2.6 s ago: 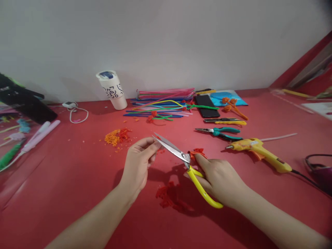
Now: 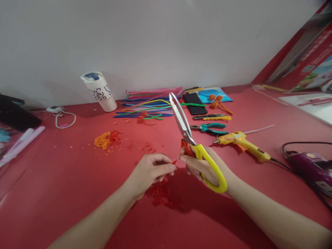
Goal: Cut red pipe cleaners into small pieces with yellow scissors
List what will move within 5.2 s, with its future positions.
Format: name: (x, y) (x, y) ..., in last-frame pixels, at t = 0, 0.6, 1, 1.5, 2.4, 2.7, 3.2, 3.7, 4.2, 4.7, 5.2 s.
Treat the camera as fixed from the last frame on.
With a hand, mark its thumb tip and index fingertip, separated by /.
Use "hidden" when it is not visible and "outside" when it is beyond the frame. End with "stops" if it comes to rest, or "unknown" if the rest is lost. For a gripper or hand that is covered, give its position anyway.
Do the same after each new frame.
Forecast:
scissors with yellow and red handles: (190, 141) (188, 147) (186, 145) (180, 156) (177, 158) (177, 159) (177, 160) (177, 159) (178, 159) (187, 144) (183, 149)
small red pipe cleaner piece: hidden hidden hidden (173, 166) (148, 140) (146, 139) (145, 139) (145, 139) (144, 138) (172, 158) (176, 165)
left hand: (176, 166)/(173, 170) (158, 159)/(160, 160) (170, 183)/(174, 184) (172, 168)/(171, 169) (149, 145)/(149, 146) (148, 145)/(148, 147) (147, 145)/(148, 146) (147, 145)/(147, 146) (146, 145)/(148, 145) (171, 161)/(173, 164) (177, 170)/(177, 170)
right hand: (181, 156)/(181, 160) (195, 152)/(201, 158) (191, 154)/(197, 156) (178, 168)/(181, 170) (177, 168)/(184, 163) (175, 170)/(185, 163) (177, 170)/(186, 165) (178, 169)/(187, 166) (178, 169)/(188, 167) (178, 157)/(177, 160) (180, 165)/(184, 167)

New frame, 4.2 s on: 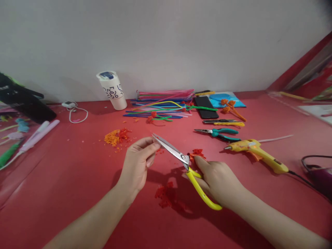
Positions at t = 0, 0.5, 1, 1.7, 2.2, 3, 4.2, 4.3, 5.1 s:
scissors with yellow and red handles: (187, 163) (199, 148) (195, 153) (186, 161) (186, 161) (186, 162) (195, 152) (202, 148) (184, 162)
small red pipe cleaner piece: (157, 138) (183, 161) (186, 168) (158, 139) (157, 138) (156, 138) (181, 171) (184, 164) (156, 139)
left hand: (158, 145)/(159, 145) (183, 163)/(184, 166) (188, 174)/(187, 174) (160, 144)/(160, 143) (159, 143)/(159, 143) (160, 144)/(160, 144) (185, 174)/(187, 176) (184, 169)/(184, 170) (157, 145)/(156, 144)
right hand: (188, 172)/(197, 171) (189, 160)/(188, 163) (190, 169)/(195, 170) (185, 172)/(192, 165) (186, 172)/(193, 166) (186, 173)/(197, 169) (190, 165)/(196, 168) (192, 158)/(201, 165) (185, 172)/(193, 166)

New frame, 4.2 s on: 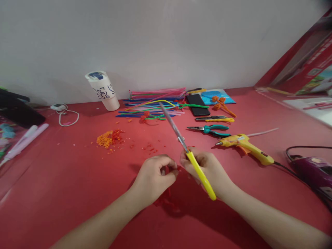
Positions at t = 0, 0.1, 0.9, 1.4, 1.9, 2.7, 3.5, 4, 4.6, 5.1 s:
scissors with yellow and red handles: (186, 149) (193, 146) (177, 160) (178, 159) (178, 159) (187, 155) (184, 154) (179, 158) stops
small red pipe cleaner piece: (173, 169) (175, 162) (147, 139) (147, 139) (147, 138) (179, 167) (177, 166) (150, 142) (148, 140) (147, 139)
left hand: (176, 172)/(179, 174) (175, 167)/(175, 168) (148, 145)/(147, 144) (148, 144)/(148, 144) (148, 144)/(148, 144) (180, 172)/(181, 172) (177, 169)/(179, 170) (152, 146)/(153, 146) (150, 146)/(151, 148) (150, 145)/(150, 147)
right hand: (182, 162)/(187, 165) (183, 156)/(192, 162) (177, 170)/(186, 164) (177, 170)/(188, 167) (178, 169)/(191, 168) (182, 167)/(186, 168) (179, 165)/(185, 167) (180, 170)/(187, 163) stops

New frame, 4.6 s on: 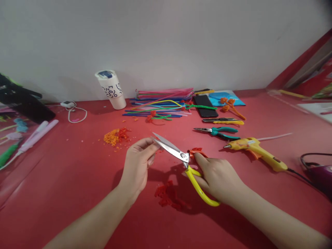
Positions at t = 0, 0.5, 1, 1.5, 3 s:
scissors with yellow and red handles: (186, 160) (186, 161) (198, 146) (200, 152) (205, 146)
small red pipe cleaner piece: (156, 140) (156, 138) (176, 154) (187, 167) (186, 163)
left hand: (158, 145)/(159, 148) (158, 144)/(158, 147) (176, 158)/(176, 161) (187, 169)/(186, 172) (187, 166)/(185, 170)
right hand: (186, 171)/(197, 167) (186, 172)/(197, 169) (189, 156)/(190, 163) (189, 164)/(191, 167) (192, 160)/(192, 161)

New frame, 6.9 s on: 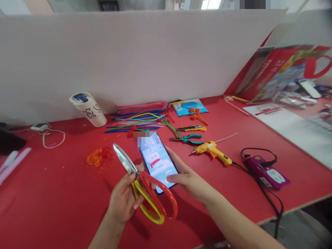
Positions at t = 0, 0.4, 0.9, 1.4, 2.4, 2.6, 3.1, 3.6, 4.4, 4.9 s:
black smartphone: (158, 161) (161, 163) (161, 163) (163, 164) (165, 170) stops
left hand: (137, 175)/(142, 172) (137, 178)/(141, 176) (138, 177)/(142, 179) (138, 176)/(144, 178) (136, 178)/(143, 182) (137, 181)/(144, 185) (137, 181)/(145, 186) (138, 180)/(145, 186) (134, 177)/(142, 182) (134, 178)/(141, 183)
right hand: (169, 179)/(164, 148) (169, 186)/(168, 149) (170, 182)/(167, 149) (176, 163)/(170, 149) (174, 161)/(163, 159) (173, 161)/(165, 162) (172, 158)/(163, 161) (171, 158)/(163, 161) (171, 174)/(162, 158) (173, 169)/(162, 159)

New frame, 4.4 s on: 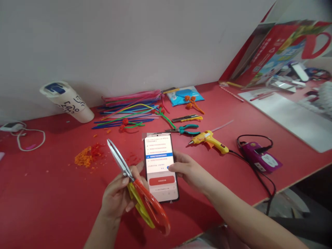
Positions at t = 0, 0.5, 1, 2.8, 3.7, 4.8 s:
scissors with yellow and red handles: (131, 178) (130, 178) (128, 177) (129, 167) (161, 138) (157, 157)
black smartphone: (161, 168) (161, 168) (159, 166) (174, 105) stops
left hand: (129, 178)/(138, 183) (128, 179)/(137, 183) (127, 178)/(135, 181) (130, 165)/(134, 155) (133, 167)/(137, 159) (155, 174)/(149, 170)
right hand: (170, 170)/(158, 154) (172, 165)/(159, 154) (172, 156)/(160, 153) (173, 111)/(172, 111) (166, 151)/(165, 147) (154, 170)/(160, 163)

